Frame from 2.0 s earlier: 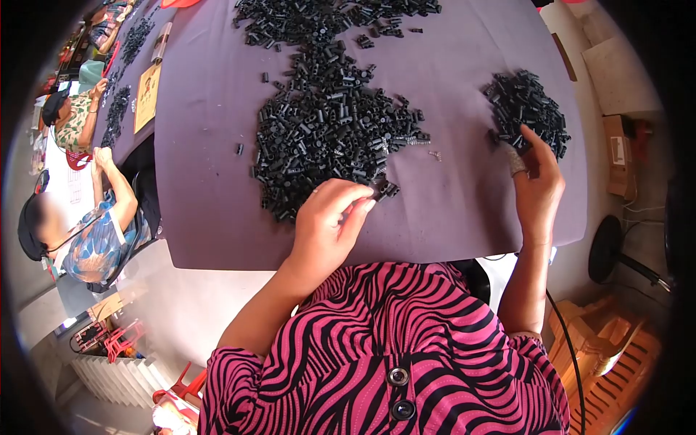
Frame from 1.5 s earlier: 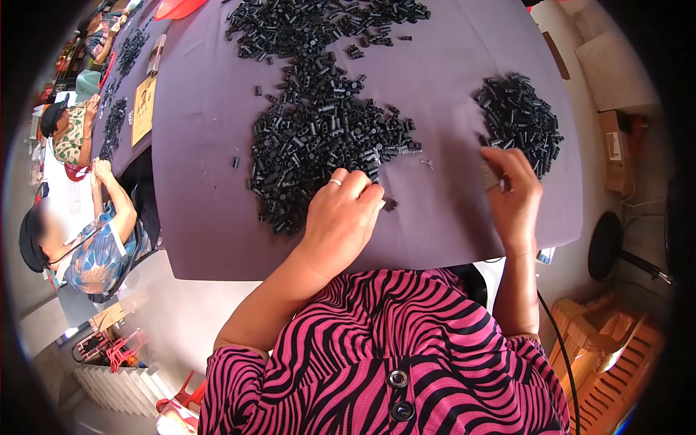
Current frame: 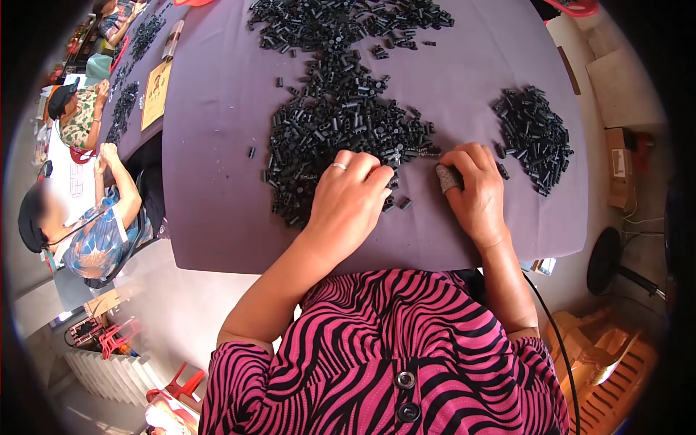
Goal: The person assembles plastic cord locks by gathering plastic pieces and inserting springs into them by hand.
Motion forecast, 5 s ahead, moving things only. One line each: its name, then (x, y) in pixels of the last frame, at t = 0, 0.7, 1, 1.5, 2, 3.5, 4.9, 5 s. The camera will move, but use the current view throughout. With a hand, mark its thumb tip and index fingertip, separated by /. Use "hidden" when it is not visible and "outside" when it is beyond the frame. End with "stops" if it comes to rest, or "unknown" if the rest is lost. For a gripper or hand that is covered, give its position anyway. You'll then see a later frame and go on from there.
black plastic cord lock: hidden hidden hidden hidden hidden (371, 156) (369, 134) (369, 132)
left hand: (385, 189)/(389, 173) (365, 205)/(372, 186) (362, 207)/(359, 188) (372, 182)/(374, 163) (399, 166)/(409, 152) (361, 161)/(368, 148) (373, 140)/(374, 123) (367, 139)/(370, 124)

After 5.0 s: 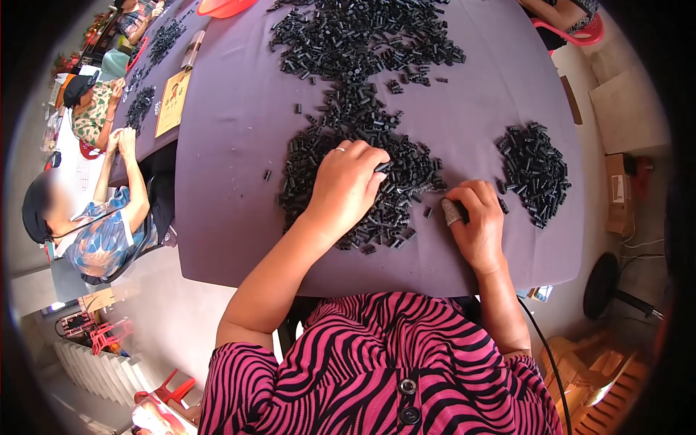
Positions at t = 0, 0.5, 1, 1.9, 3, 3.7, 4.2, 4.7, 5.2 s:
black plastic cord lock: (382, 166) (380, 199) (377, 237) hidden (388, 265) (390, 255) (391, 247) (385, 242) (394, 247)
left hand: (380, 173)/(383, 159) (376, 205)/(385, 197) (375, 244)/(378, 232) (370, 248)/(378, 240) (387, 270)/(390, 257) (387, 276)/(393, 263) (386, 253)/(392, 239) stops
right hand: (457, 212)/(453, 195) (458, 213)/(453, 195) (478, 222)/(475, 200) (451, 208)/(452, 202) (403, 265)/(397, 259) (394, 264)/(401, 260) (417, 233)/(425, 215) (414, 250)/(416, 238) (408, 258)/(404, 248)

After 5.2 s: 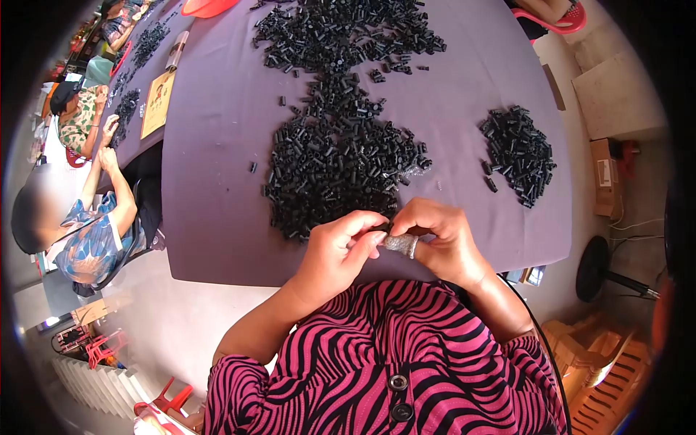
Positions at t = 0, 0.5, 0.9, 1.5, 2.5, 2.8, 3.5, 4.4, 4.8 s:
black plastic cord lock: (383, 228) (365, 226) (366, 223) hidden (389, 233) (391, 231) (487, 170) (471, 165) (471, 165)
left hand: (376, 235)/(381, 221) (364, 234)/(366, 227) (360, 228)/(361, 222) (366, 223)/(377, 220) (382, 219)/(400, 227) (382, 218)/(400, 226) (375, 206)/(378, 193) (392, 186)/(395, 175) (402, 186)/(406, 177)
right hand: (397, 239)/(393, 228) (384, 233)/(365, 219) (383, 239)/(361, 214) (377, 243)/(365, 201) (384, 253)/(382, 210) (386, 249)/(382, 208) (483, 183)/(495, 152) (441, 203)/(436, 186) (442, 203)/(439, 186)

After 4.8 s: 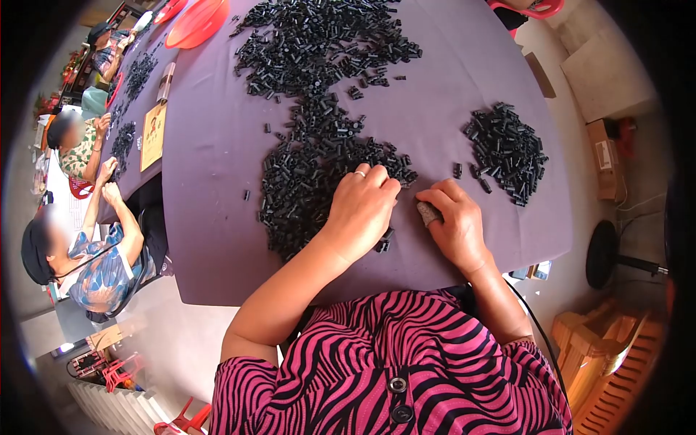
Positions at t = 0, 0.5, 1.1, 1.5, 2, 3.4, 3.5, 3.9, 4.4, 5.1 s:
black plastic cord lock: hidden (342, 229) (348, 246) (345, 246) (346, 242) (363, 243) (363, 243) (363, 242) (367, 250) (354, 255)
left hand: (388, 201)/(391, 191) (339, 235)/(342, 223) (342, 252)/(348, 241) (342, 250)/(347, 242) (342, 247)/(347, 238) (358, 246)/(362, 240) (358, 248)/(362, 241) (359, 246)/(362, 233) (366, 259)/(367, 238) (354, 258)/(355, 249)
right hand: (430, 212)/(424, 197) (393, 209)/(383, 196) (410, 209)/(399, 193) (378, 207)/(374, 204) (373, 214)/(367, 206) (371, 251)/(369, 241) (368, 252)/(367, 243) (383, 247)/(383, 240) (380, 253)/(377, 245) (402, 242)/(401, 233)

